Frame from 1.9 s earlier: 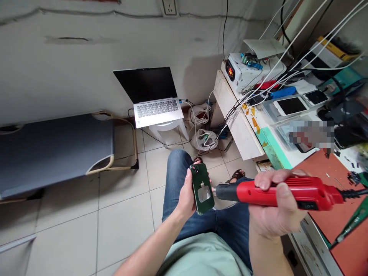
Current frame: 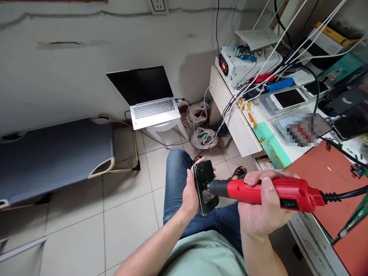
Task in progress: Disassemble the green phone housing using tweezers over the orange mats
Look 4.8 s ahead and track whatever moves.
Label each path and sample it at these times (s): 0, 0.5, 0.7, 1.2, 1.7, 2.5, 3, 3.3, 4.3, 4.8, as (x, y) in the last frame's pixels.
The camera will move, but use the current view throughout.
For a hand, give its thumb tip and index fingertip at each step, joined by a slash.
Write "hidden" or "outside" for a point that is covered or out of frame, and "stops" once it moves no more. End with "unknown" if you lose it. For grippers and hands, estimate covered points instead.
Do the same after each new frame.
red heat gun: (267, 192) (270, 186) (269, 194) (266, 192) (274, 198) (278, 190) (283, 192) (287, 199) (286, 202) (291, 202)
right hand: (266, 175)/(284, 174) (270, 174)/(289, 174) (268, 176)/(285, 176) (266, 179)/(284, 176) (272, 184)/(290, 179) (275, 179)/(294, 176) (279, 181)/(298, 177) (281, 189)/(300, 185) (277, 191)/(295, 186) (280, 190)/(298, 183)

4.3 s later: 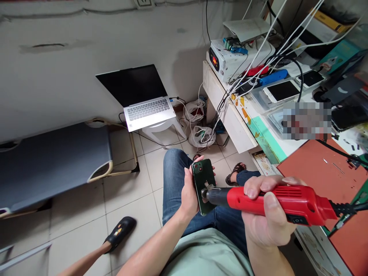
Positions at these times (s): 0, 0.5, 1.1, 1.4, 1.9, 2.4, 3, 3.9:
green phone housing: (205, 186) (206, 187) (206, 188) (205, 187) (206, 187) (202, 184) (185, 162) (202, 159)
red heat gun: (271, 202) (275, 202) (275, 191) (276, 199) (271, 188) (262, 168) (214, 149) (213, 142)
left hand: (187, 165)/(201, 156) (188, 166)/(202, 157) (186, 166)/(202, 157) (187, 166)/(200, 156) (187, 166)/(202, 157) (185, 162)/(198, 156) (173, 145)/(179, 147) (204, 150)/(204, 148)
right hand: (268, 188)/(287, 182) (269, 187)/(288, 179) (274, 181)/(294, 177) (272, 185)/(290, 178) (289, 187)/(288, 174) (275, 161)/(281, 152) (211, 147)/(214, 146) (214, 156)/(213, 159)

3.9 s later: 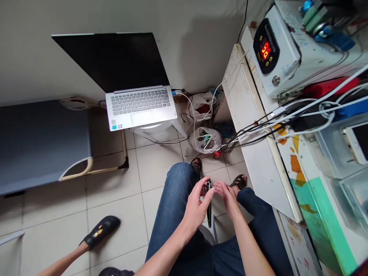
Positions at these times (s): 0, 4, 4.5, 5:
right hand: (220, 181)/(217, 180) outside outside unknown

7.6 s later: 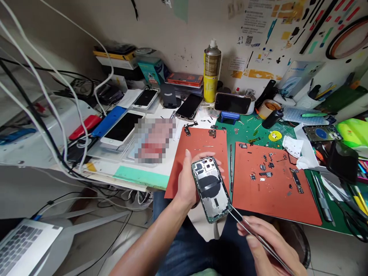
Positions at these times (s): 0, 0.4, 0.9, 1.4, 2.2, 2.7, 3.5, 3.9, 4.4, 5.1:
green phone housing: (211, 189) (211, 194) (213, 201) (214, 198) (214, 200) (214, 199) (211, 195) (218, 194) (218, 192) (217, 188)
metal tweezers: (260, 240) (264, 231) (253, 229) (252, 225) (249, 220) (247, 218) (329, 259) (248, 249) (239, 244) (232, 241)
left hand: (189, 149)/(212, 155) (194, 150)/(218, 160) (199, 154)/(223, 166) (198, 154)/(222, 165) (199, 154)/(222, 165) (200, 153)/(222, 165) (198, 151)/(218, 161) (195, 153)/(217, 161) (190, 157)/(215, 160) (184, 161)/(211, 160)
right hand: (243, 233)/(242, 227) (244, 222)/(246, 215) (239, 217)/(238, 214) (238, 213)/(238, 212) (236, 212)/(235, 209) (234, 210)/(234, 207) (306, 248)/(306, 242) (237, 238)/(238, 237) (231, 235)/(231, 232) (228, 232)/(227, 226)

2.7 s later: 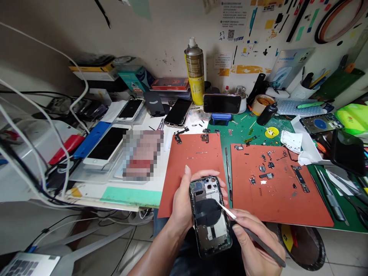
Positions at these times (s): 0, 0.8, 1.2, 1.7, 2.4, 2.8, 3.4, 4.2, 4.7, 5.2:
green phone housing: (210, 216) (208, 210) (215, 210) (215, 206) (214, 202) (214, 202) (215, 202) (214, 213) stops
metal tweezers: (250, 233) outside (254, 273) (244, 268) (236, 264) (235, 262) (243, 262) (262, 226) (270, 218) (263, 207)
left hand: (191, 165)/(217, 175) (188, 162)/(212, 170) (185, 166)/(211, 170) (180, 170)/(209, 169) (173, 176)/(204, 170) (175, 173)/(204, 169) (177, 170)/(206, 168) (175, 180)/(208, 178) (188, 168)/(217, 175) (203, 161)/(228, 176)
right hand: (236, 224)/(235, 222) (322, 265)/(321, 259) (242, 259)/(242, 260) (235, 255)/(233, 255) (231, 251)/(227, 247) (231, 248)/(227, 245) (235, 247)/(234, 246) (254, 221)/(252, 216) (263, 215)/(257, 215) (258, 205)/(253, 209)

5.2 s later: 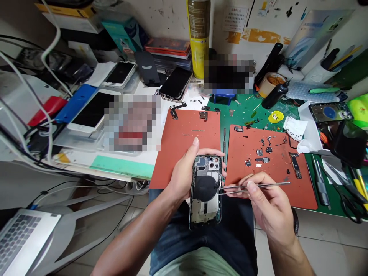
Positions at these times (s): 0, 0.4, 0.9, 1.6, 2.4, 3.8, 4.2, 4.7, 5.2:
metal tweezers: (254, 187) (253, 186) (248, 181) (236, 178) (248, 182) (246, 179) (246, 178) (260, 187) (231, 205)
left hand: (198, 137)/(223, 155) (199, 137)/(224, 157) (203, 138)/(227, 159) (204, 142)/(228, 163) (202, 142)/(228, 162) (204, 142)/(227, 162) (204, 142)/(227, 163) (200, 141)/(225, 161) (154, 180)/(208, 171)
right hand: (250, 185)/(244, 188) (248, 182)/(243, 188) (243, 177)/(241, 184) (234, 172)/(234, 180) (238, 181)/(236, 188) (237, 178)/(236, 186) (236, 178)/(237, 186) (254, 185)/(250, 190) (228, 202)/(222, 195)

